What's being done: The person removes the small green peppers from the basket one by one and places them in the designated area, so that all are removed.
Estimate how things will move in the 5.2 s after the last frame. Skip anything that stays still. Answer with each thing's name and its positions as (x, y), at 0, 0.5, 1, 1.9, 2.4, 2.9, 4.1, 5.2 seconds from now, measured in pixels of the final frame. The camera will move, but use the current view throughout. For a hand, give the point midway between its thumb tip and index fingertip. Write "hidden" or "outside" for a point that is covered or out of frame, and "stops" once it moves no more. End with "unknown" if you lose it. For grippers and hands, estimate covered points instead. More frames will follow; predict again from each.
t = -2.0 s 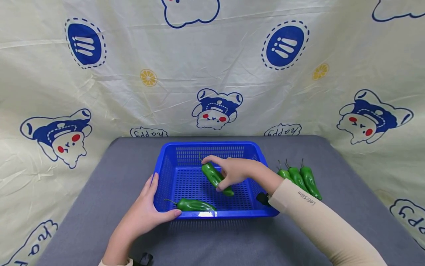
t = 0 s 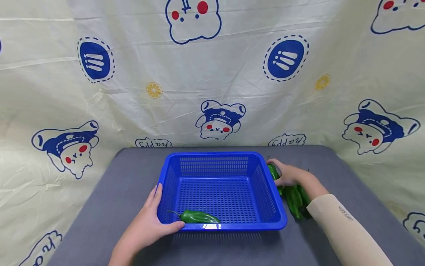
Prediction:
small green pepper: (199, 217) (199, 217) (199, 217) (199, 217) (199, 217) (197, 216) (201, 212) (232, 170)
right hand: (273, 174) (276, 171) (277, 142) (212, 183) (206, 210) (205, 218) (208, 215) (235, 172)

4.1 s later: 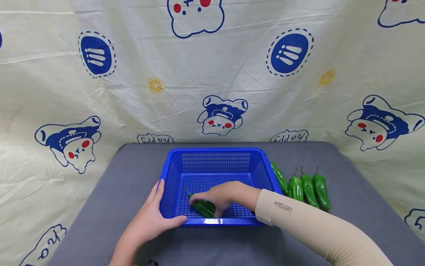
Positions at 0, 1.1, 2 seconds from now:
small green pepper: (203, 208) (234, 167) (290, 174)
right hand: (210, 211) (237, 168) (288, 169)

